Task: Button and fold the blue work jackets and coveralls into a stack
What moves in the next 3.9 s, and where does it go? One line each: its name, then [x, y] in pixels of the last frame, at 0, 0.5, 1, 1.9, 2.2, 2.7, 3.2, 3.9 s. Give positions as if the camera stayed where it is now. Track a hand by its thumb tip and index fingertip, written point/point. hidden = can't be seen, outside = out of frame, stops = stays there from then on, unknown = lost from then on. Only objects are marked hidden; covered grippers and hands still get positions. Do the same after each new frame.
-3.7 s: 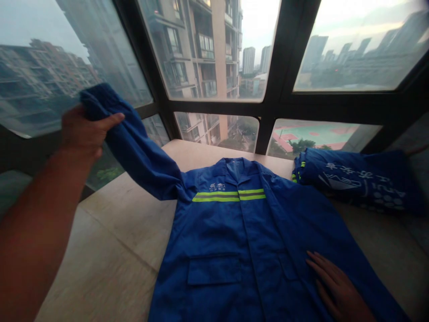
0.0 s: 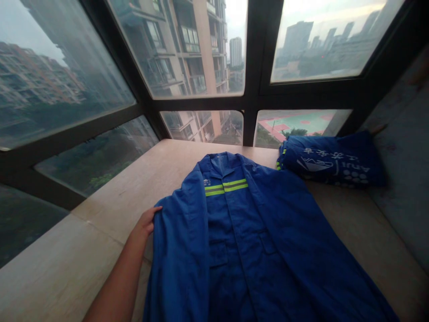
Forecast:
blue work jacket with neon stripes: [236, 240] [235, 236] [228, 232] [228, 229] [225, 229] [222, 231] [211, 232] [210, 232]
left hand: [165, 210]/[166, 205] [195, 232]/[189, 216] [204, 229]/[202, 213] [338, 288]/[324, 272] [316, 277]/[290, 257] [302, 290]/[289, 271] unknown

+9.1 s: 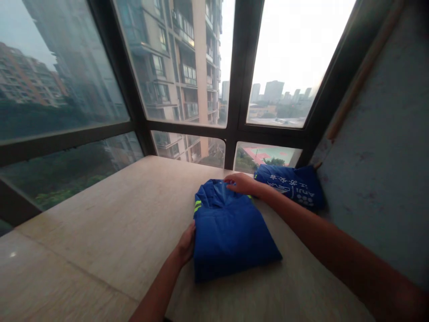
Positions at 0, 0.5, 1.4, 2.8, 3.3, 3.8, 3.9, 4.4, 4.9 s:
blue work jacket with neon stripes: [231, 231] [231, 229] [232, 232] [238, 263] [237, 264] [226, 235] [225, 229] [222, 225] [235, 254]
left hand: [203, 222]/[211, 225] [208, 233]/[205, 226] [223, 234]/[221, 218] [191, 267]/[210, 265] [194, 271]/[210, 255] [196, 237]/[197, 230] [197, 232]/[195, 227] [193, 232]/[184, 227] [196, 251]/[191, 248]

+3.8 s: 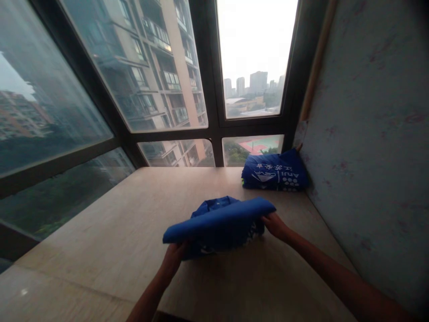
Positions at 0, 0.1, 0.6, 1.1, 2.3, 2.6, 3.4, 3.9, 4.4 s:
blue work jacket with neon stripes: [220, 229] [218, 224] [216, 221] [229, 244] [268, 162] [270, 161] [272, 165] stops
left hand: [189, 236]/[191, 230] [190, 232]/[190, 228] [188, 233]/[180, 230] [193, 250]/[189, 248] [244, 162]/[242, 161] [242, 182]/[242, 183] [253, 252]/[251, 266] stops

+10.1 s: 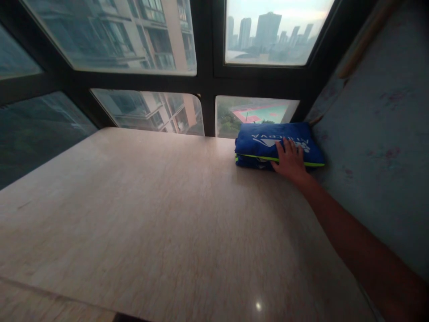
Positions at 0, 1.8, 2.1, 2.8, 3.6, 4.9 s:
blue work jacket with neon stripes: [276, 143] [186, 217] [199, 217] [186, 241] [210, 236] [183, 224]
right hand: [272, 160]/[277, 142] [227, 210]/[228, 201] [243, 211]/[243, 209] [276, 225]/[281, 220] [300, 234]/[309, 228] [213, 132]/[216, 110]

